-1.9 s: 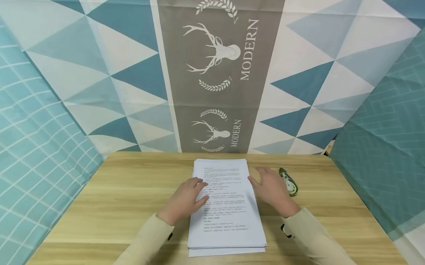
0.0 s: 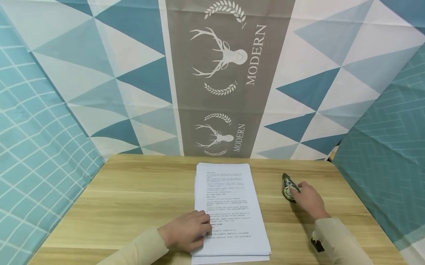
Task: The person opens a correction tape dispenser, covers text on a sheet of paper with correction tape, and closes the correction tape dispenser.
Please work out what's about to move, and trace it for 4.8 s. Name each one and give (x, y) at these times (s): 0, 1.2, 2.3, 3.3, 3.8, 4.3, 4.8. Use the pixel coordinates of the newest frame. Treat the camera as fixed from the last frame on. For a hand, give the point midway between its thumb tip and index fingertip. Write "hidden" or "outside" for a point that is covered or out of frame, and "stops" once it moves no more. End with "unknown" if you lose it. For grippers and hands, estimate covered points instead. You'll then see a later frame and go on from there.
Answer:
green and black correction tape dispenser: (290, 189) (288, 189) (284, 183) (266, 189) (254, 194) (246, 197) (241, 199)
small dark dispenser cap: (285, 176) (282, 176) (271, 170) (248, 182) (236, 190) (228, 194) (222, 196)
left hand: (202, 240) (202, 237) (201, 238) (202, 212) (206, 204) (212, 200) (218, 200)
right hand: (293, 190) (291, 189) (285, 181) (265, 187) (252, 192) (244, 195) (237, 198)

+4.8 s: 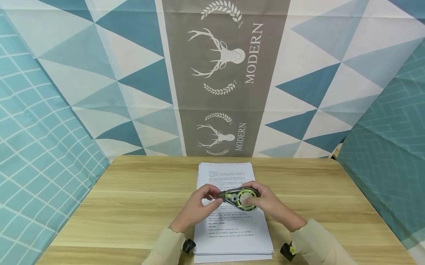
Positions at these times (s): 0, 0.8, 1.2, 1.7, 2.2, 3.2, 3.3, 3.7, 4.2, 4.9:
green and black correction tape dispenser: (241, 198) (237, 201) (238, 201) (237, 201) (238, 200) (248, 198) (249, 198) (252, 198) (254, 199) (255, 199)
small dark dispenser cap: (222, 195) (218, 199) (217, 199) (216, 200) (217, 199) (199, 192) (194, 192) (178, 193) (167, 197) (163, 199)
left hand: (218, 199) (218, 202) (218, 204) (217, 204) (217, 203) (195, 195) (190, 194) (174, 193) (162, 198) (156, 201)
right hand: (238, 197) (234, 199) (233, 200) (232, 199) (234, 197) (246, 192) (247, 192) (250, 192) (252, 193) (254, 192)

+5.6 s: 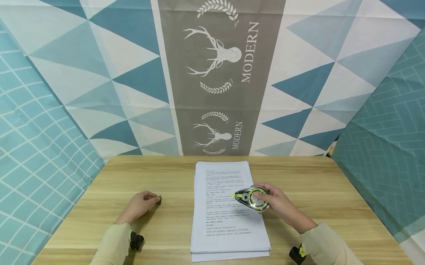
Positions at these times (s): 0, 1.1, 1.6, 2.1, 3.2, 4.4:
green and black correction tape dispenser: (252, 198) (252, 199) (252, 200) (251, 201) (250, 202) (246, 203)
left hand: (152, 200) (166, 194) (182, 204) (194, 221) (199, 235) (199, 235)
right hand: (250, 192) (249, 193) (249, 194) (249, 194) (247, 197) (242, 203)

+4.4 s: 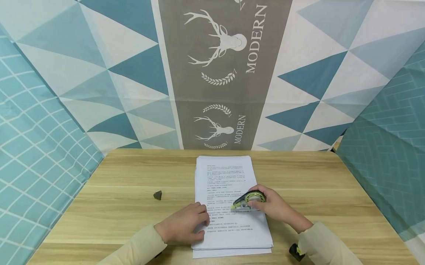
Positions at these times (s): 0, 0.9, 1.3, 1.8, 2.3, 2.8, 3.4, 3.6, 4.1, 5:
green and black correction tape dispenser: (248, 201) (247, 201) (245, 202) (243, 202) (240, 201) (240, 201) (249, 200) (252, 200) (259, 200) (264, 199)
right hand: (244, 200) (241, 203) (238, 203) (236, 203) (234, 204) (234, 203) (245, 203) (249, 202) (254, 202) (257, 201)

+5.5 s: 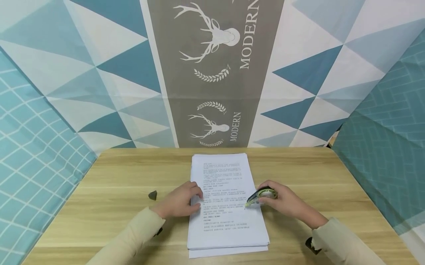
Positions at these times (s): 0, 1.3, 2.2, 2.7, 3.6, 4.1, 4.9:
green and black correction tape dispenser: (262, 196) (239, 179) (234, 181) (235, 180) (236, 180) (233, 180) (232, 180)
right hand: (255, 198) (233, 180) (227, 183) stops

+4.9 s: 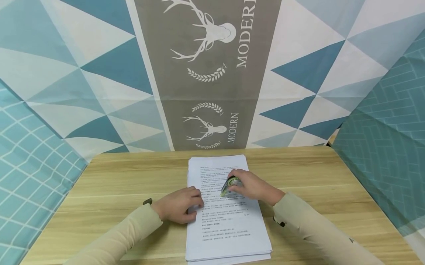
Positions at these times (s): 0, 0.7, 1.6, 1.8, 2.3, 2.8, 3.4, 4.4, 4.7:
green and black correction tape dispenser: (231, 185) (242, 184) (247, 184) (249, 184) (252, 183) (254, 184) (255, 185) stops
left hand: (195, 212) (195, 212) (195, 213) (195, 213) (195, 213) (195, 214) (186, 208) (140, 206) (138, 205)
right hand: (225, 187) (236, 185) (242, 185) (243, 185) (246, 184) (247, 186) stops

